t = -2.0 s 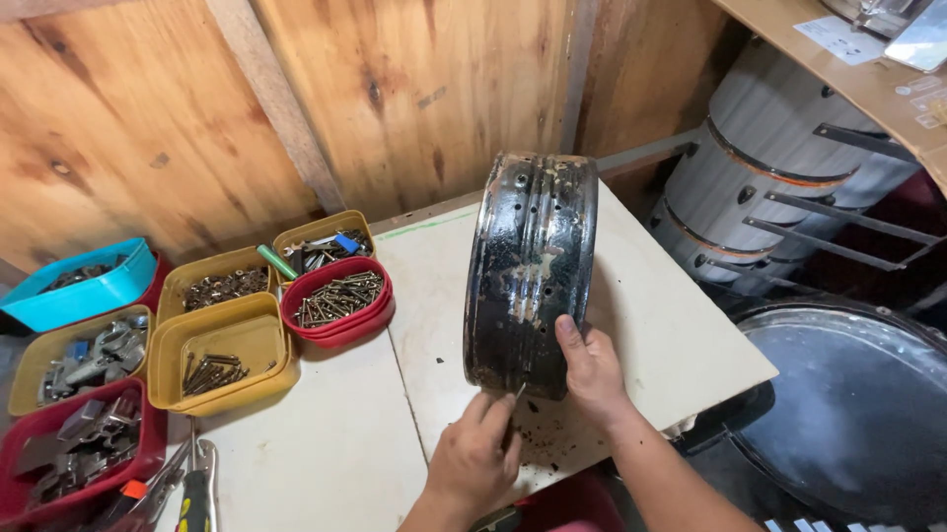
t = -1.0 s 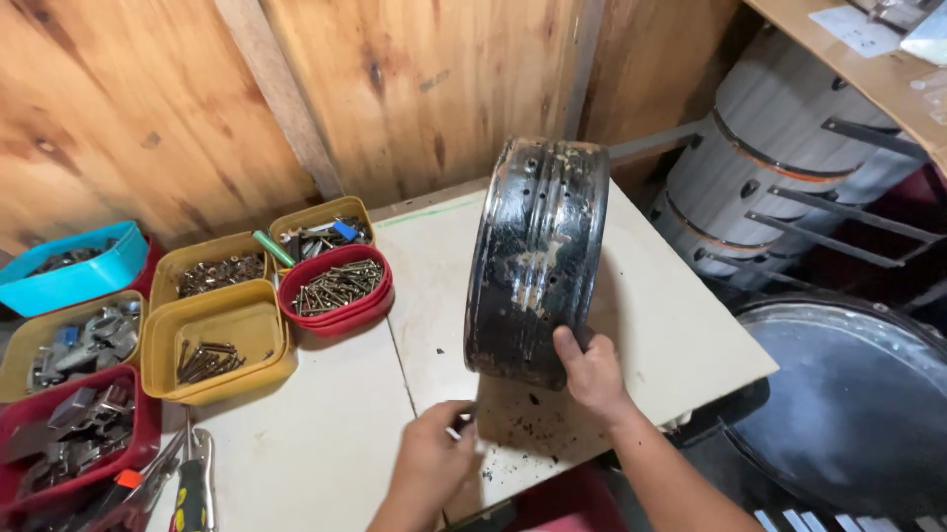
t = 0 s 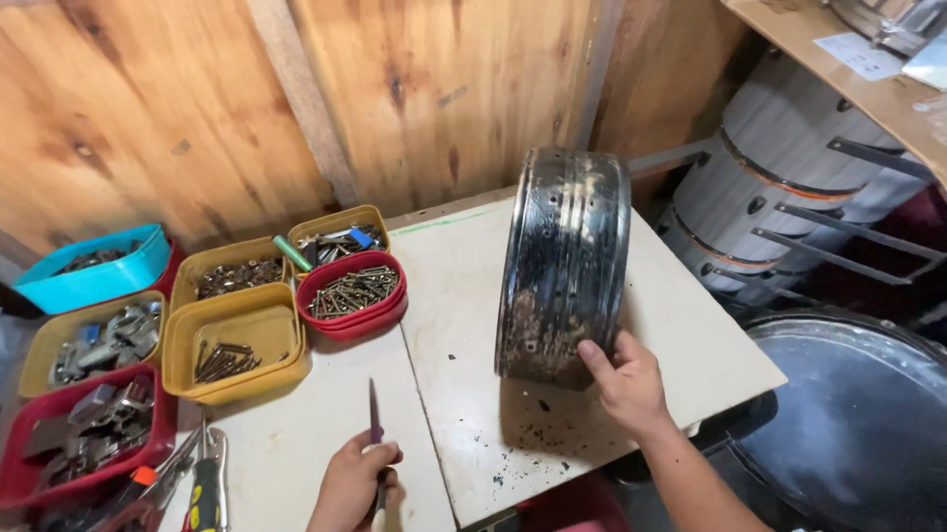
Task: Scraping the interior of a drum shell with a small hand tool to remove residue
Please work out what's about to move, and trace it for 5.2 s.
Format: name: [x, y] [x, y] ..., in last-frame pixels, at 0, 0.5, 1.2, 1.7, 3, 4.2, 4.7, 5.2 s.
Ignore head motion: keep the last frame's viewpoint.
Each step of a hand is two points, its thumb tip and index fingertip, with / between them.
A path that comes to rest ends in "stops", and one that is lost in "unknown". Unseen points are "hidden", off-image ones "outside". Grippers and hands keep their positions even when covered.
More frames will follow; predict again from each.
knife with purple blade: [376, 436] [512, 393] [528, 412] [525, 399] [529, 404] [535, 401] [503, 407] [522, 420]
left hand: [394, 447]/[386, 435] [512, 437]/[508, 386] [515, 469]/[527, 422] [508, 459]/[523, 407] [503, 456]/[525, 416] [520, 454]/[529, 407] [485, 456]/[492, 414] [508, 474]/[512, 428]
right hand: [586, 344]/[588, 341] [586, 343]/[589, 310] [555, 358]/[563, 339] [544, 363]/[552, 362] [547, 371]/[561, 374] [558, 366]/[573, 378] [608, 345]/[618, 373] [601, 344]/[583, 331]

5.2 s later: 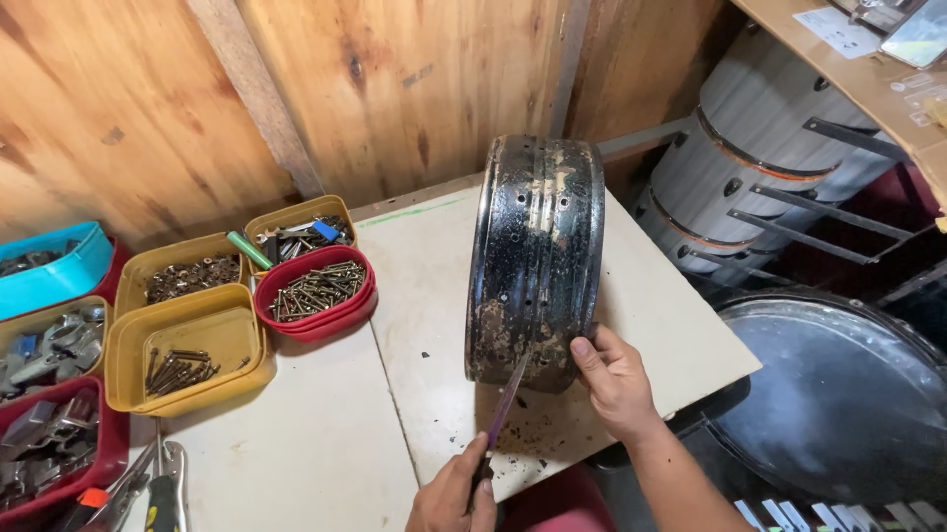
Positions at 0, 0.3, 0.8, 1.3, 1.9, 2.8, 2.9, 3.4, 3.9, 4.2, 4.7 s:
black metal drum shell with peeling paint: [534, 262] [533, 256] [536, 252] [541, 254] [536, 248] [536, 242] [535, 247] [549, 243] stops
knife with purple blade: [496, 424] [502, 418] [506, 406] [517, 384] [518, 390] [492, 411] [497, 399] [509, 404] [507, 375] [510, 388] [496, 414]
left hand: [482, 482]/[485, 434] [488, 479]/[493, 427] [494, 471]/[502, 409] [508, 452]/[513, 392] [515, 459]/[516, 398] [482, 473]/[489, 418] [489, 457]/[492, 406] [495, 466]/[504, 412] [499, 437]/[500, 384] [502, 451]/[504, 399] [483, 470]/[492, 420]
right hand: [577, 342]/[559, 327] [527, 366]/[554, 336] [513, 361]/[558, 338] [526, 343]/[572, 352] [518, 344]/[556, 320] [556, 339]/[561, 357] [552, 337]/[558, 359] [574, 293]/[575, 272] [518, 335]/[572, 283] [517, 336]/[570, 271] [566, 318]/[571, 295]

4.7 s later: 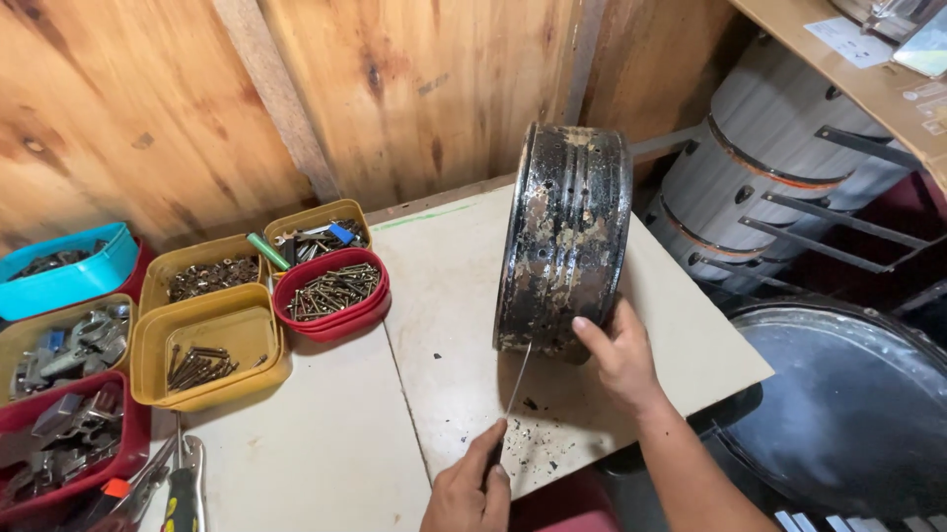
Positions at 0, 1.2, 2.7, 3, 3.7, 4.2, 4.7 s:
black metal drum shell with peeling paint: [564, 242] [566, 253] [571, 249] [575, 253] [575, 258] stops
knife with purple blade: [507, 412] [534, 369] [508, 365] [522, 359] [535, 370] [538, 346] [532, 347]
left hand: [494, 467]/[504, 418] [525, 436]/[527, 377] [504, 424]/[516, 369] [516, 416]/[529, 360] [529, 441]/[533, 377] [525, 413]/[532, 354] [514, 414]/[528, 360]
right hand: [578, 319]/[582, 297] [541, 322]/[572, 302] [538, 314]/[579, 329] [553, 306]/[588, 327] [596, 311]/[613, 346] [617, 316]/[588, 307] [629, 310]/[599, 328]

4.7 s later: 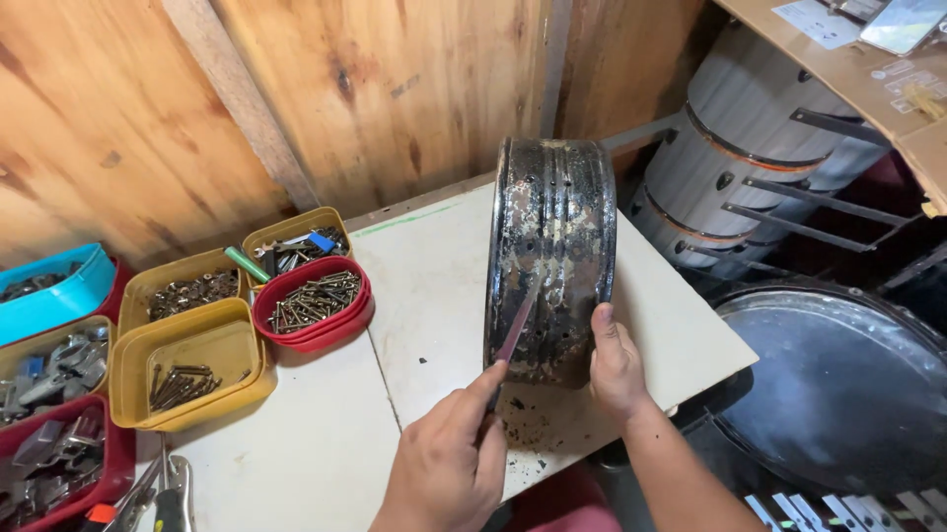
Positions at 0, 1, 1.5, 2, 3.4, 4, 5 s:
black metal drum shell with peeling paint: [550, 262] [547, 261] [539, 263] [546, 254] [545, 249] stops
knife with purple blade: [505, 352] [511, 390] [496, 382] [515, 372] [515, 334] [496, 408] [513, 345]
left hand: [490, 420]/[501, 365] [500, 451]/[505, 397] [494, 443]/[494, 394] [513, 461]/[514, 386] [510, 406]/[505, 338] [483, 477]/[490, 411] [509, 429]/[511, 353]
right hand: [606, 306]/[579, 326] [595, 311]/[569, 322] [564, 349]/[593, 383] [514, 345]/[585, 305] [547, 336]/[593, 293] [565, 316]/[581, 286] [556, 316]/[563, 293]

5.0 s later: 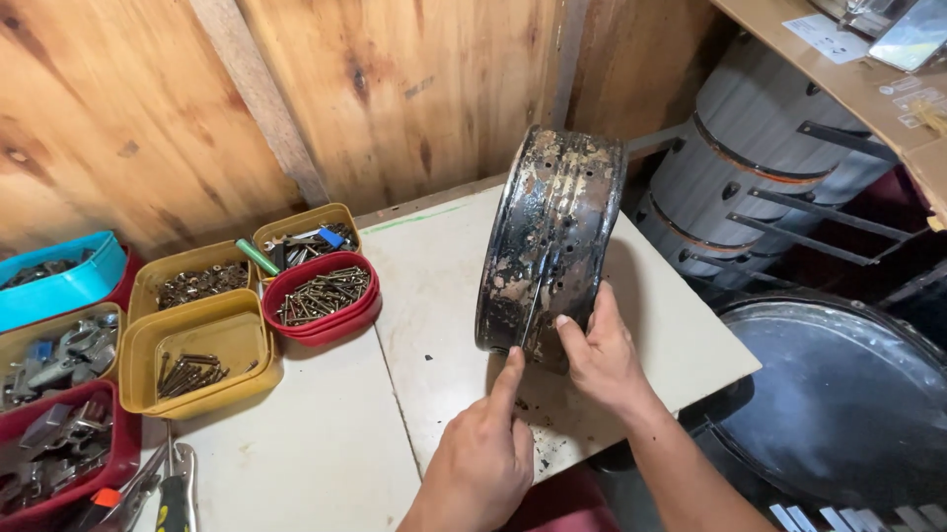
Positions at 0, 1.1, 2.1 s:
knife with purple blade: [522, 341] [505, 367] [498, 383]
left hand: [516, 424]/[520, 349] [508, 428]/[514, 366] [492, 442]/[503, 385]

